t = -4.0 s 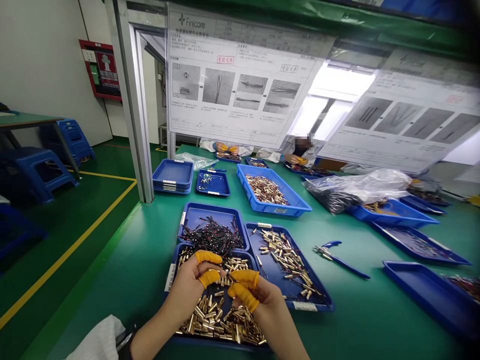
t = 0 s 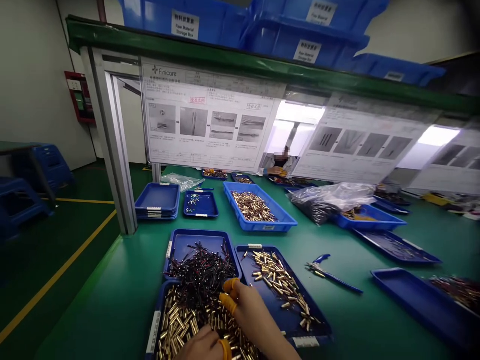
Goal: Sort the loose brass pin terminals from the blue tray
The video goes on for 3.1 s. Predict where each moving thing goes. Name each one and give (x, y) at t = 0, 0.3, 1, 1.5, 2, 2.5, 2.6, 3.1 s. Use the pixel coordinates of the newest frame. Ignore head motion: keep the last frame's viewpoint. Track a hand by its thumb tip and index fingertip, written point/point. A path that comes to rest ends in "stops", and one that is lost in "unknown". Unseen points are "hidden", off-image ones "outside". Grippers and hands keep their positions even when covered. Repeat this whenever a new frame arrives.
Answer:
thin black wire lead: hidden (216, 293) (219, 320) (219, 326) (218, 328) (219, 327) (218, 323) hidden
right hand: (226, 296)/(224, 293) (219, 293)/(221, 298) (222, 333)/(220, 332) (218, 327)/(220, 340) (215, 329)/(217, 343) (207, 340)/outside (209, 339)/(216, 343) (216, 332)/(222, 354)

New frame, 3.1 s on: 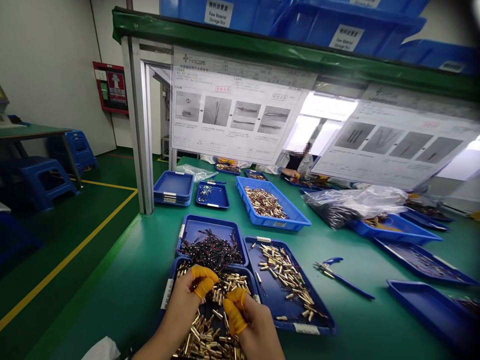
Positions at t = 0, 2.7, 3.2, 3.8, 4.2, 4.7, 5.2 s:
left hand: (217, 278)/(218, 280) (221, 296)/(219, 288) (218, 295)/(220, 288) (226, 307)/(226, 306) (218, 295)/(222, 291) (209, 298)/(226, 294) (211, 301)/(227, 288)
right hand: (224, 299)/(228, 317) (223, 294)/(222, 301) (226, 295)/(220, 295) (223, 316)/(223, 306) (237, 297)/(232, 301) (236, 300)/(232, 306) (242, 310)/(235, 312)

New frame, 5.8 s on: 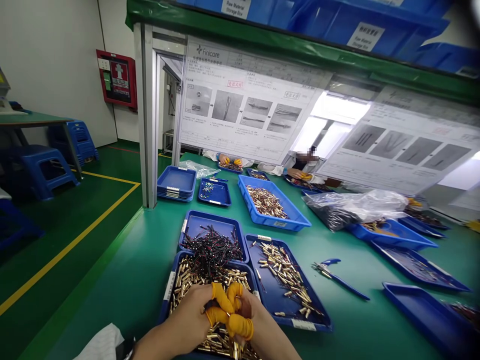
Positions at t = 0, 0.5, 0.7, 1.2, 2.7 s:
left hand: (219, 311)/(229, 317) (193, 305)/(211, 297) (191, 302)/(209, 297) (189, 304)/(211, 293) (220, 297)/(224, 295)
right hand: (217, 320)/(226, 305) (251, 280)/(249, 272) (227, 302)/(219, 301) (242, 291)/(239, 295) (224, 295)/(226, 299)

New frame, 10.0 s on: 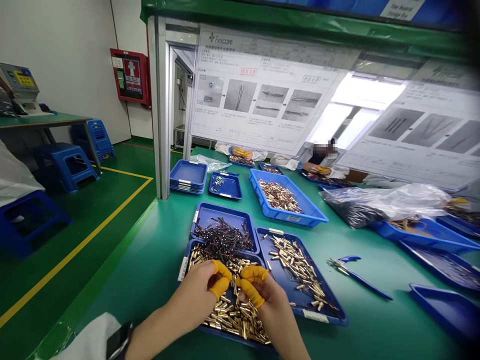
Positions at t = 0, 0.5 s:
right hand: (242, 280)/(241, 278) (235, 288)/(236, 288)

